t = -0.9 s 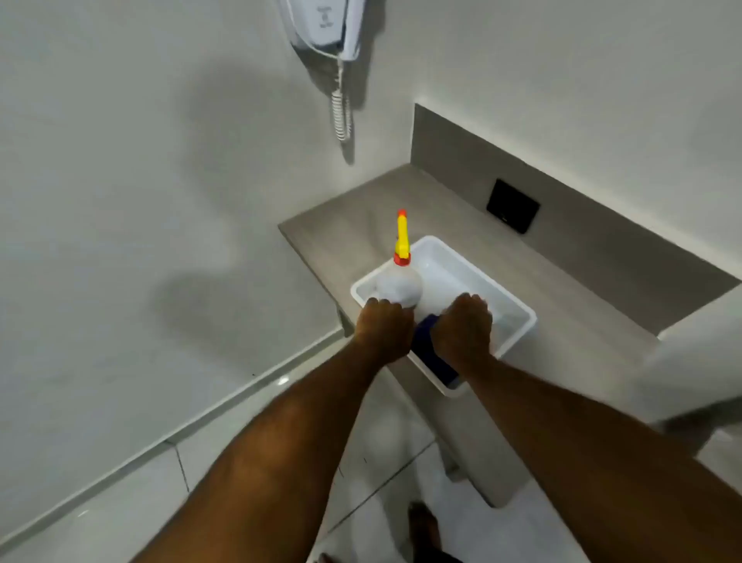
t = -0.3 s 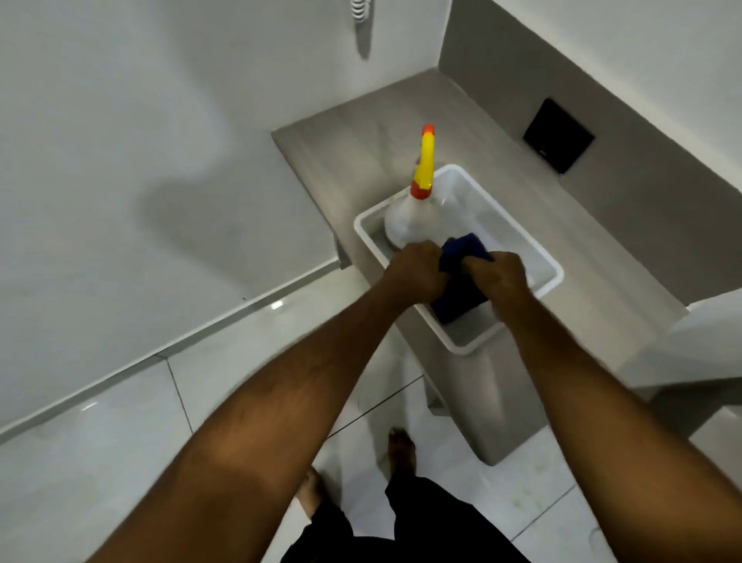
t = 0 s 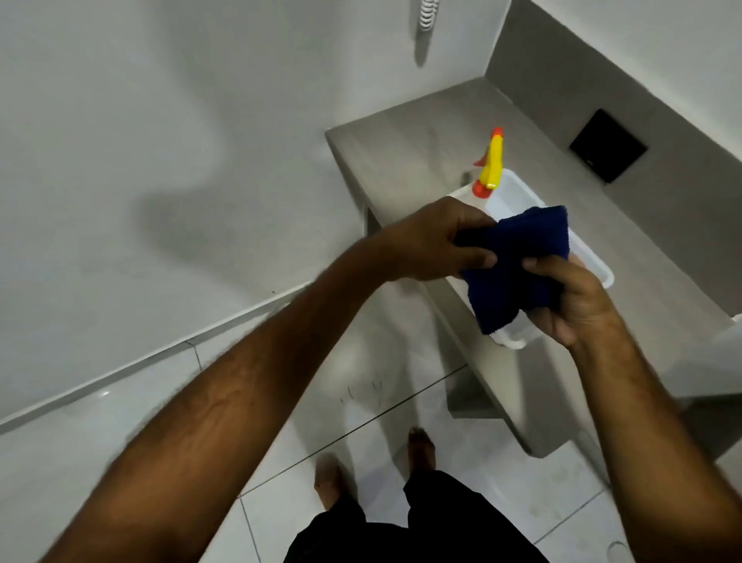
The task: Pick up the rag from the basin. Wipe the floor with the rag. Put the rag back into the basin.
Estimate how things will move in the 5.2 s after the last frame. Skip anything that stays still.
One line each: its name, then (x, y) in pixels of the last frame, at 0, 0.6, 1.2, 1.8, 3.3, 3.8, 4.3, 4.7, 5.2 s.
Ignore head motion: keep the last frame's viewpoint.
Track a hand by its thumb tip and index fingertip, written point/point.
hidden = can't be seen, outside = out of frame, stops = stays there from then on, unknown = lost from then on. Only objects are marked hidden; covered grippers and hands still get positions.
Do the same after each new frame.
dark blue rag: (514, 265) (369, 371) (381, 401) (371, 408) (355, 413) (351, 390) (333, 431) (323, 367) (368, 323)
left hand: (486, 260)/(494, 247) (309, 382)/(287, 352) (325, 425)/(311, 384) (324, 424)/(309, 383) (325, 425)/(309, 383) (325, 424)/(308, 383) (318, 415)/(302, 387) (308, 358)/(329, 368) (365, 322)/(371, 290)
right hand: (519, 266)/(512, 229) (368, 371)/(370, 358) (368, 419)/(374, 398) (376, 428)/(359, 411) (360, 428)/(346, 417) (355, 407)/(342, 393) (340, 437)/(333, 425) (321, 378)/(336, 349) (385, 323)/(395, 294)

